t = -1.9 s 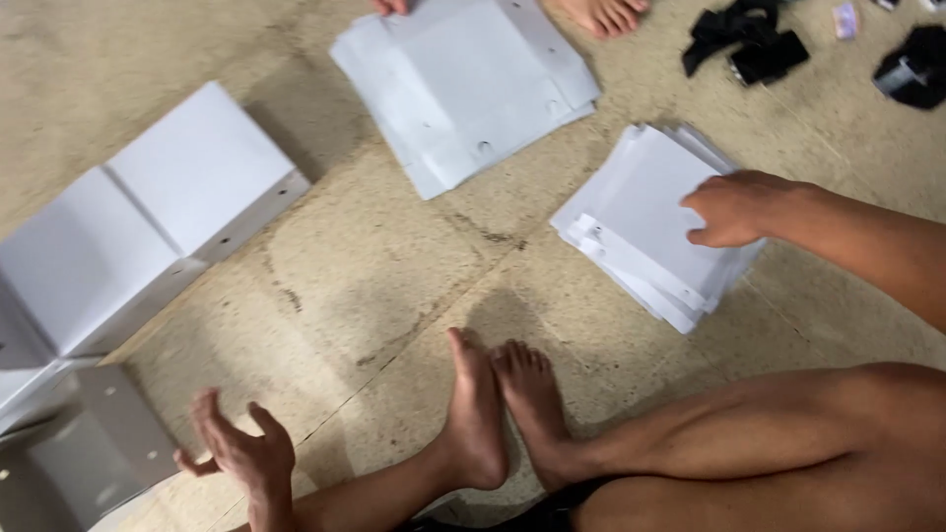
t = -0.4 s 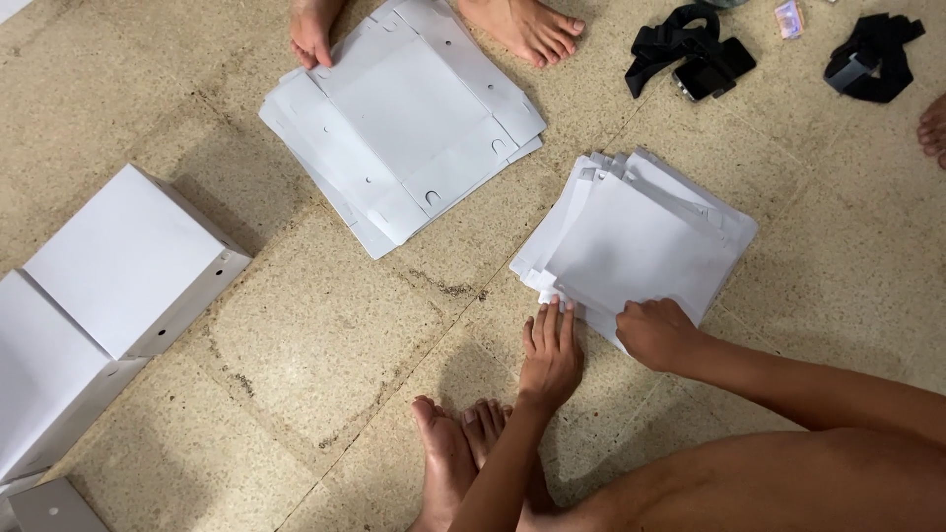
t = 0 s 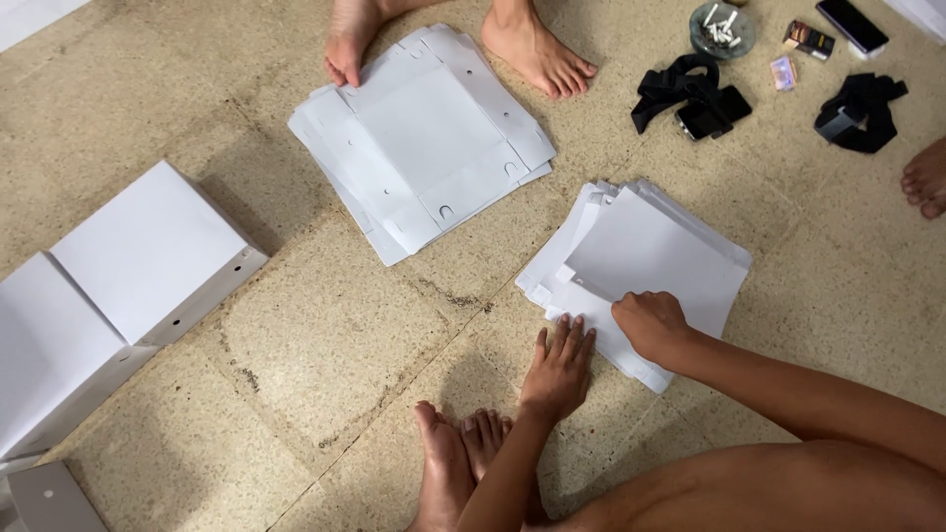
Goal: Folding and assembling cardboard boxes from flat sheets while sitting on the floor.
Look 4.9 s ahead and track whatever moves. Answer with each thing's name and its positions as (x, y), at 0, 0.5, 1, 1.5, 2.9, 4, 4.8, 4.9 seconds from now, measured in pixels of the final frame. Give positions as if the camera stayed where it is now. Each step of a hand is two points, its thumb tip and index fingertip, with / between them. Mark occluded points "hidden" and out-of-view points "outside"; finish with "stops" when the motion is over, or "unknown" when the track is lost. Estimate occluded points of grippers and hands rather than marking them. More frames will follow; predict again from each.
white and grey cardboard lid sheet: (655, 269) (670, 263) (626, 268) (649, 278) (338, 392) (289, 399) (277, 399) (273, 399)
left hand: (584, 367)/(593, 332) (587, 367)/(598, 327) (585, 359)/(567, 316) (367, 459)/(358, 432) (357, 474)/(323, 432) (318, 507)/(287, 466) (269, 514)/(273, 492) (260, 507)/(265, 490)
right hand: (630, 315)/(640, 330) (654, 265)/(659, 238) (580, 315)/(585, 318) (624, 329)/(617, 327) (440, 421)/(445, 409) (397, 350)/(367, 340) (381, 358)/(385, 358) (379, 364)/(379, 360)

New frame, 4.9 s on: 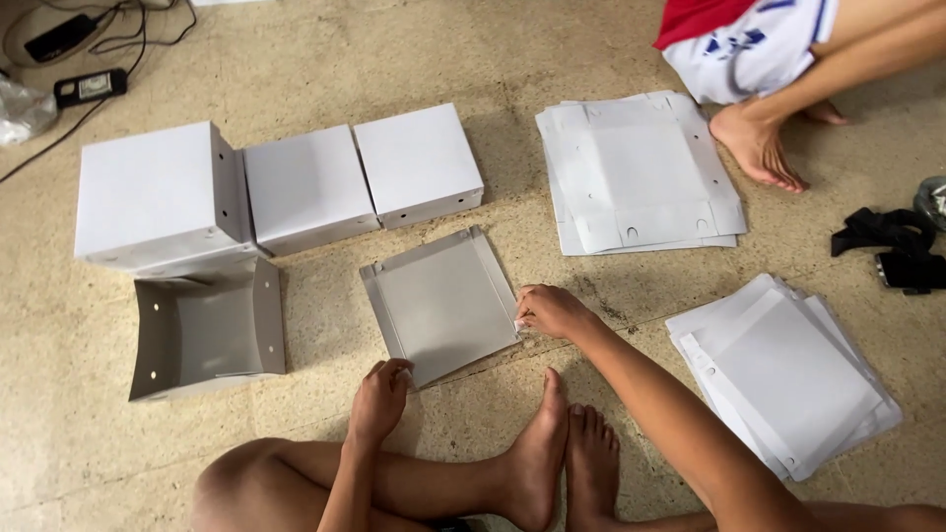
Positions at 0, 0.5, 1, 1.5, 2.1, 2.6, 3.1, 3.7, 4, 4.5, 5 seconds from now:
white and grey cardboard lid sheet: (442, 306) (442, 302) (443, 301) (439, 296) (442, 293) (439, 288) (435, 286) (429, 287) (430, 292) (437, 303) (440, 321)
left hand: (404, 377)/(409, 368) (399, 372)/(402, 373) (426, 381)/(407, 373) (412, 375)/(415, 358) (437, 372)/(420, 349) (443, 372)/(438, 335) (445, 374)/(444, 332) (448, 372)/(443, 332) (448, 379)/(444, 338) (441, 385)/(443, 348) (416, 401)/(427, 369)
right hand: (524, 325)/(524, 322) (519, 323)/(518, 326) (501, 348)/(499, 322) (501, 337)/(486, 329) (507, 325)/(505, 316) (501, 327)/(504, 325) (464, 354)/(476, 320) (454, 369)/(453, 321) (452, 379)/(453, 328) (445, 405)/(460, 341) (420, 429)/(447, 364)

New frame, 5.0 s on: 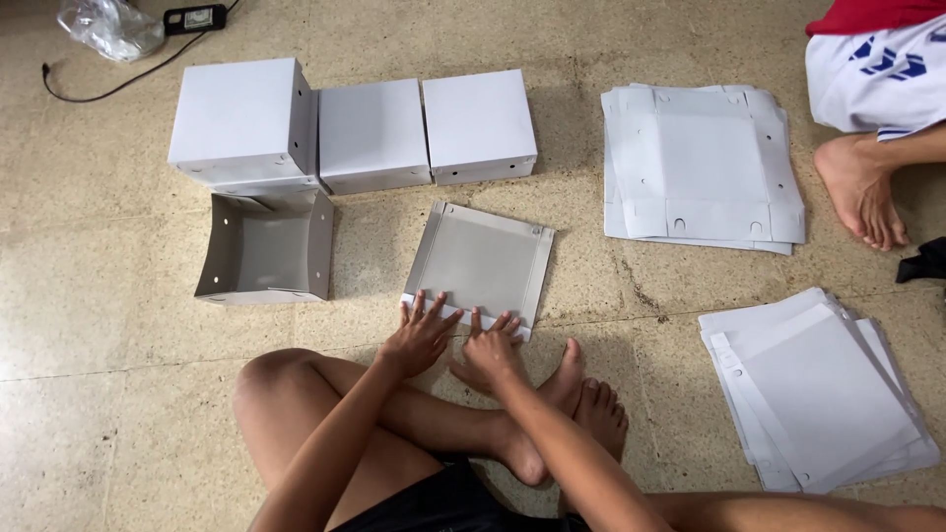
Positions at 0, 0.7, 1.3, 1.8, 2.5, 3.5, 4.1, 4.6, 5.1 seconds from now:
white and grey cardboard lid sheet: (479, 270) (478, 262) (450, 257) (436, 252) (443, 262) (434, 265) (436, 258) (433, 250) (428, 244)
left hand: (445, 340)/(460, 313) (437, 330)/(440, 286) (440, 329)/(442, 292) (429, 339)/(445, 312) (413, 328)/(414, 321) (382, 318)/(388, 308) (392, 326)/(394, 316) (404, 308)/(386, 296) (415, 313)/(396, 302)
right hand: (445, 363)/(478, 311) (446, 305)/(442, 297) (486, 297)/(490, 314) (531, 297)/(529, 262) (514, 300)/(506, 268) (502, 294)/(503, 292) (499, 306)/(497, 285) (487, 288)/(498, 282) (482, 293)/(476, 280)

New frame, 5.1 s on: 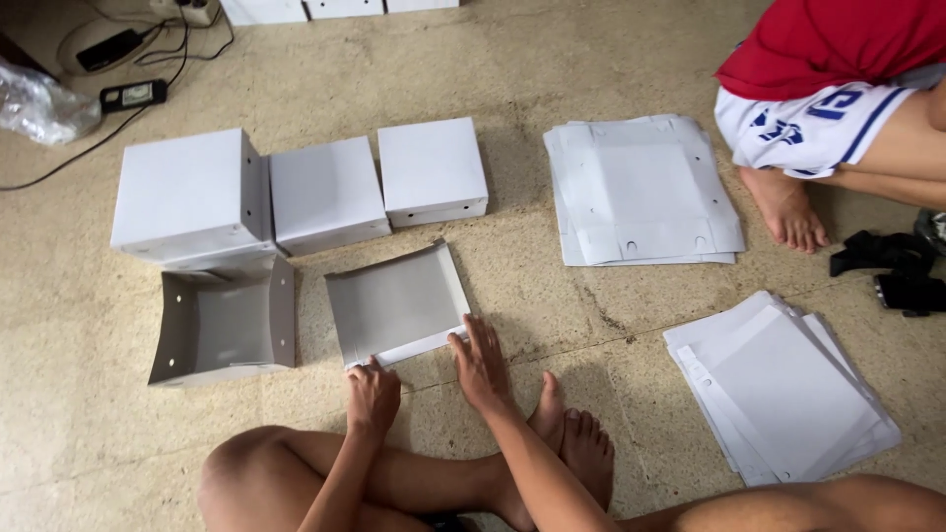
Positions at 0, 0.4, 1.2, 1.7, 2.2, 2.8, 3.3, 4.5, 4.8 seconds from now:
white and grey cardboard lid sheet: (399, 304) (406, 300) (423, 299) (419, 303) (426, 303) (430, 304) (413, 311) (419, 305) (423, 306)
left hand: (392, 377)/(371, 367) (401, 371)/(374, 354) (404, 373)/(380, 332) (416, 371)/(390, 337) (421, 367)/(399, 332) (417, 365)/(390, 326) (422, 373)/(424, 349) (419, 402)/(425, 382) (403, 399)/(408, 381)
right hand: (459, 349)/(452, 336) (444, 360)/(458, 322) (447, 368)/(458, 327) (441, 370)/(452, 327) (449, 375)/(455, 331) (465, 371)/(488, 325) (461, 366)/(472, 329) (484, 358)/(474, 322) (498, 351)/(480, 326)

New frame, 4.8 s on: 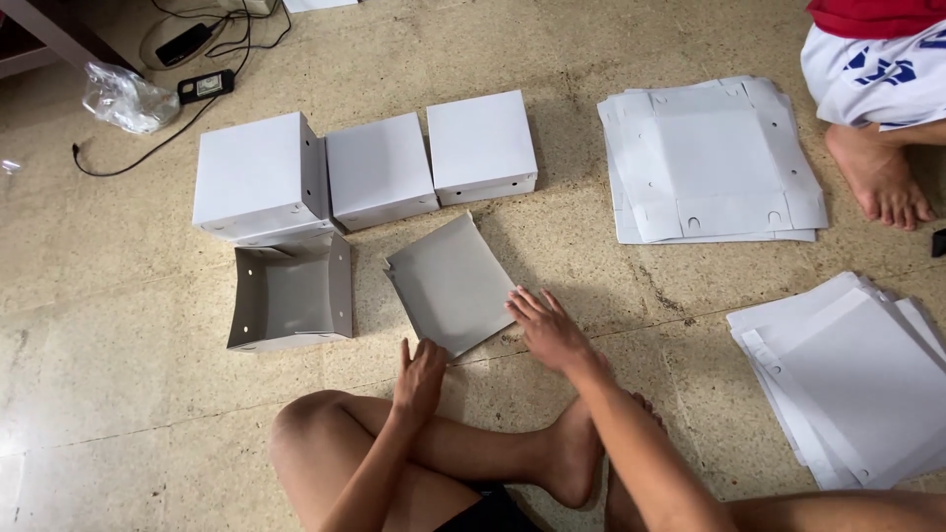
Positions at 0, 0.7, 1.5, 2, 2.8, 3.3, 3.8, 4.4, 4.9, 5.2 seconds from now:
left hand: (433, 376)/(438, 360) (431, 381)/(427, 366) (424, 381)/(422, 371) (421, 374)/(423, 368) (403, 355)/(401, 344) (408, 353)/(406, 353) (411, 358)/(408, 351) (413, 359)/(404, 352) (410, 356)/(392, 353) (405, 359)/(392, 353)
right hand: (526, 329)/(509, 304) (530, 328)/(518, 306) (526, 327)/(523, 302) (521, 322)/(521, 315) (515, 324)/(519, 298) (521, 314)/(520, 307) (522, 317)/(522, 309) (520, 319)/(524, 319) (515, 321)/(514, 319) (512, 324)/(509, 317)

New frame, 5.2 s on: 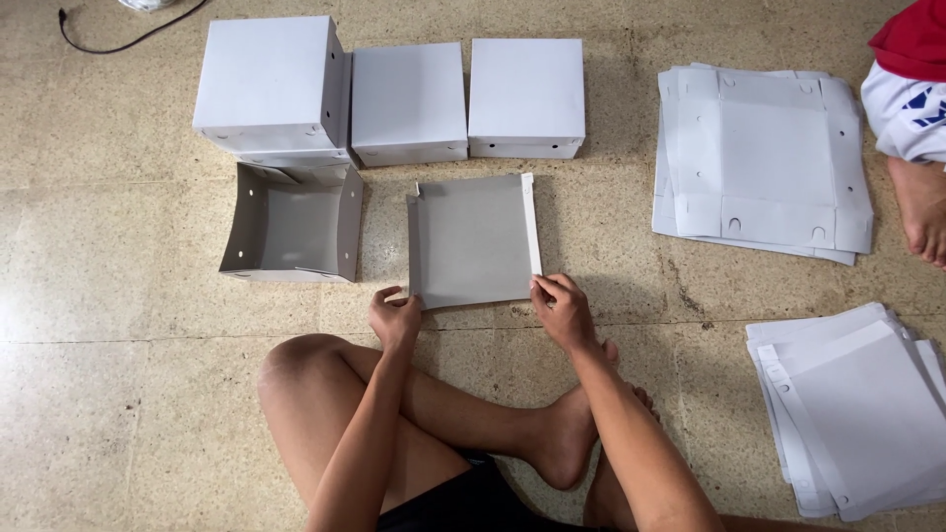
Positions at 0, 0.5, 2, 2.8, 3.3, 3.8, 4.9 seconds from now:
white and grey cardboard lid sheet: (473, 241) (472, 244) (474, 230) (481, 247) (472, 242) (472, 242) (492, 243)
left hand: (415, 300)/(402, 291) (414, 297)/(392, 296) (427, 292)/(407, 278) (438, 316)/(421, 281) (456, 353)/(461, 350) (488, 335)/(492, 295) (506, 320)/(515, 305)
right hand: (534, 286)/(532, 279) (538, 292)/(530, 278) (533, 285)/(536, 269) (534, 310)/(537, 291) (648, 244)/(670, 219) (707, 191)/(704, 149) (560, 313)/(555, 293)

